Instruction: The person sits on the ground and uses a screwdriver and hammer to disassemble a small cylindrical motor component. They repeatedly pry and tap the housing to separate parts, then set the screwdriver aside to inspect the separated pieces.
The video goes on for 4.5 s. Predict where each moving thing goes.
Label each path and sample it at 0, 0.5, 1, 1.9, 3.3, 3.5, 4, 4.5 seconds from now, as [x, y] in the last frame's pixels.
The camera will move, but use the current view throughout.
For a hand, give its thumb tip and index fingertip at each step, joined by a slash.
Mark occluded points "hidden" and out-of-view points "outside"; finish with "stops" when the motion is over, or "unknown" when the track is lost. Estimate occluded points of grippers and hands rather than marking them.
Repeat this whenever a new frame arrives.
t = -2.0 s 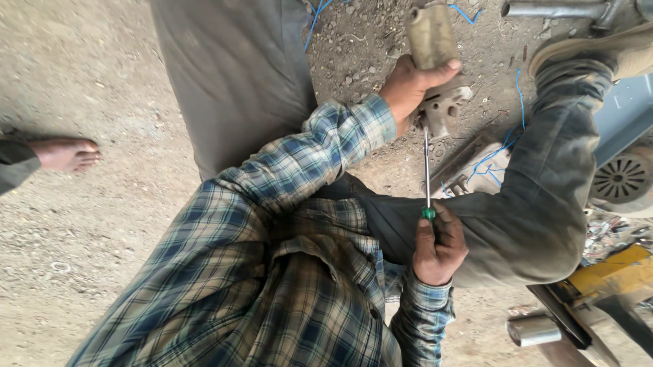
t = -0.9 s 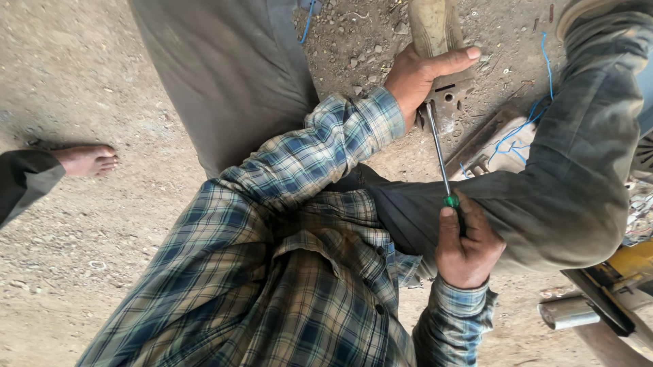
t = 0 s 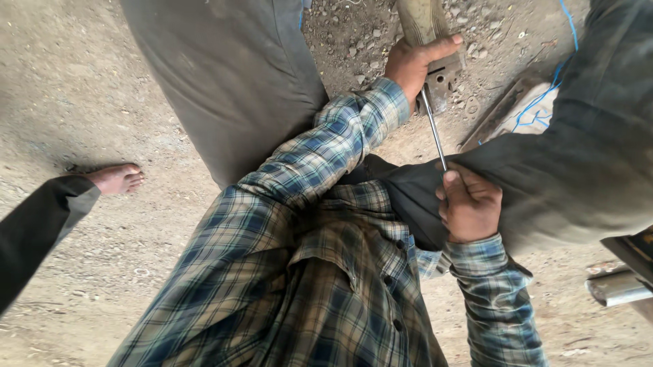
beige cylindrical motor with metal gear head: [431, 39] [427, 38] [438, 49] [440, 41] [401, 37] [395, 23] [404, 24] [424, 38]
green-handled screwdriver: [442, 155] [443, 149] [463, 169] [470, 158] [462, 150] [450, 133] [441, 132] [467, 150]
left hand: [455, 43]/[451, 46] [451, 40]/[443, 44] [471, 42]/[465, 35] [477, 31]/[474, 27] [424, 35]/[432, 24] [415, 15]/[427, 23] [424, 8]/[427, 18] [452, 32]/[443, 23]
right hand: [448, 172]/[438, 167] [440, 169]/[452, 155] [472, 182]/[478, 198] [478, 175]/[471, 182] [478, 171]/[488, 161] [451, 158]/[468, 152] [445, 156]/[453, 157] [477, 165]/[481, 169]

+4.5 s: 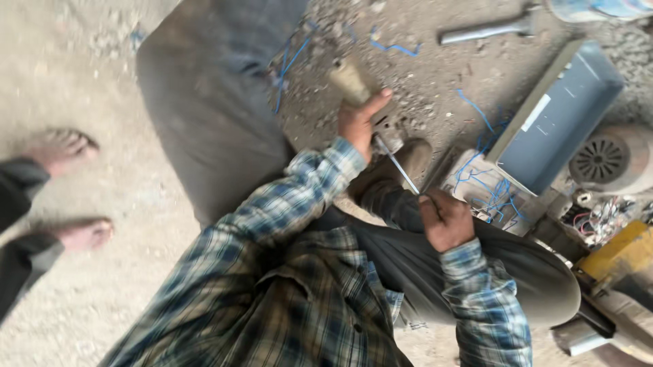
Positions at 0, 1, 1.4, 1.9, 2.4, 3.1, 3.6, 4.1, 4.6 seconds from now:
beige cylindrical motor with metal gear head: [365, 102] [361, 92] [363, 93] [363, 93] [361, 95] [389, 112] [384, 107] [376, 91] [382, 96]
green-handled screwdriver: [410, 186] [418, 172] [413, 173] [415, 173] [415, 173] [386, 154] [394, 148] [444, 138] [432, 157]
left hand: [384, 97]/[378, 92] [379, 83]/[373, 78] [381, 85]/[375, 79] [381, 86]/[374, 81] [380, 87]/[376, 83] [405, 113]/[387, 108] [400, 105]/[386, 98] [377, 78]/[392, 83] [378, 79]/[398, 77]
right hand: [420, 198]/[424, 201] [425, 188]/[436, 191] [425, 186]/[428, 187] [419, 189]/[436, 185] [416, 194]/[440, 189] [403, 158]/[404, 145] [416, 158]/[419, 149] [432, 158]/[442, 159] [434, 181]/[432, 176]

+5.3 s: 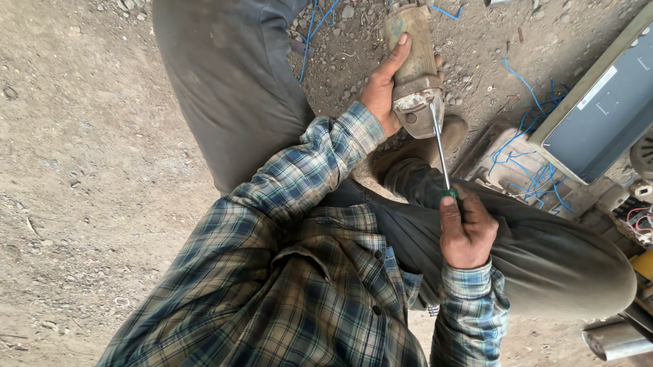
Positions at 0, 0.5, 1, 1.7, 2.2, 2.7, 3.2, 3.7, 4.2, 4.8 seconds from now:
beige cylindrical motor with metal gear head: [415, 71] [413, 73] [411, 70] [388, 79] [397, 82] [416, 115] [405, 113] [404, 113] [403, 125] [408, 120]
green-handled screwdriver: [445, 171] [442, 172] [433, 179] [423, 164] [432, 162] [458, 151] [455, 148] [453, 148] stops
left hand: [402, 41]/[429, 48] [409, 54]/[432, 55] [421, 72]/[431, 61] [403, 75]/[402, 70] [407, 80]/[407, 82] [418, 99]/[409, 97] [416, 105]/[412, 114] [416, 106]/[400, 110] [415, 114]/[389, 120] [410, 106]/[398, 114]
right hand: [449, 197]/[448, 186] [446, 197]/[444, 185] [448, 204]/[428, 195] [425, 180]/[425, 173] [433, 180]/[442, 162] [465, 165]/[466, 156] [461, 160]/[461, 147] [456, 159]/[457, 150] [451, 161]/[454, 151] [450, 161]/[461, 150]

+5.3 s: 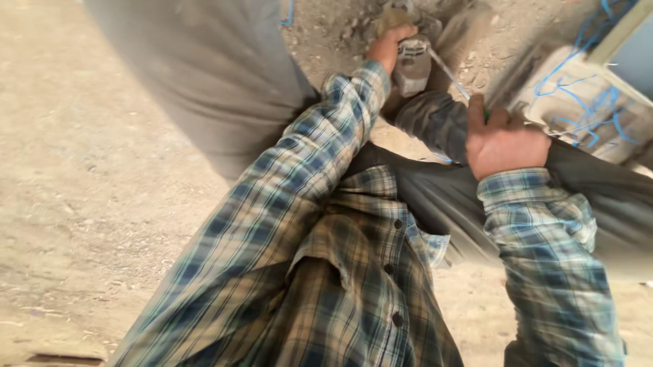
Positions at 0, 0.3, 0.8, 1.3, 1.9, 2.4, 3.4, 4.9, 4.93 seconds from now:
beige cylindrical motor with metal gear head: [406, 49] [399, 51] [411, 47] [416, 47] [413, 48] [383, 20] [437, 5] outside outside
green-handled screwdriver: [465, 94] [453, 93] [465, 95] [473, 85] hidden hidden [523, 45] stops
left hand: [405, 28]/[413, 32] [402, 28]/[409, 34] [427, 32]/[412, 46] [434, 39]/[399, 46] [424, 34]/[416, 51] [392, 14]/[387, 7] [444, 32]/outside outside outside
right hand: [481, 120]/[484, 102] [469, 125]/[473, 100] [477, 117]/[469, 109] [470, 119]/[476, 106] [480, 123]/[485, 98] [537, 121]/[555, 96] outside [592, 0]/outside [586, 4]/outside

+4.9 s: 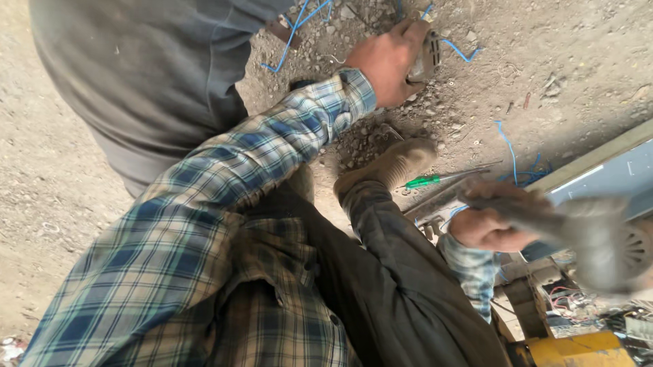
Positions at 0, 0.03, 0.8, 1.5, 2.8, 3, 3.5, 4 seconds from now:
beige cylindrical motor with metal gear head: [422, 57] [423, 57] [430, 61] [428, 64] [423, 65] [425, 68] [411, 77] [395, 78]
metal hammer: [551, 226] [536, 226] [497, 147] [501, 206] [510, 191] [452, 159] [510, 125] [569, 110]
left hand: [414, 91]/[420, 22] [413, 91]/[418, 21] [412, 93]/[426, 26] [414, 94]/[424, 29] [406, 96]/[429, 29] [407, 97]/[427, 36] [413, 105]/[426, 41] [402, 76]/[387, 71]
right hand: [498, 190]/[518, 173] [493, 190]/[516, 173] [469, 167]/[487, 149] [467, 165]/[494, 140] [483, 187]/[487, 173] [451, 163]/[463, 153] [477, 166]/[505, 158] [392, 179]/[394, 187]

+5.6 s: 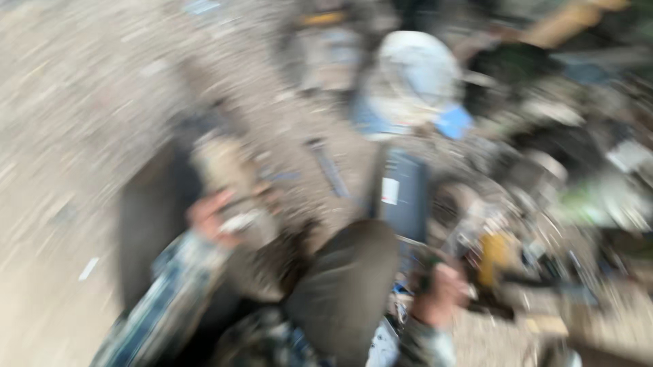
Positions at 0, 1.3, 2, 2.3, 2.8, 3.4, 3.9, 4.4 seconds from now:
beige cylindrical motor with metal gear head: [235, 192] [254, 186] [261, 188] [261, 188] [267, 185] [274, 197] [307, 226] [300, 234]
green-handled screwdriver: hidden [298, 256] [297, 261] [297, 254] [300, 246] [294, 235] [307, 238] [325, 237]
left hand: [225, 192]/[258, 182] [255, 182]/[275, 181] [267, 190]/[277, 185] [269, 189]/[277, 184] [277, 186]/[281, 183] [280, 187]/[286, 190] [312, 215]/[313, 222] [311, 228]/[303, 237]
right hand: [431, 271]/[434, 262] [330, 273]/[328, 258] [339, 281]/[325, 268] [333, 274]/[323, 264] [328, 264]/[331, 250] [331, 258]/[326, 239] [340, 264]/[335, 244] [349, 268]/[344, 263]

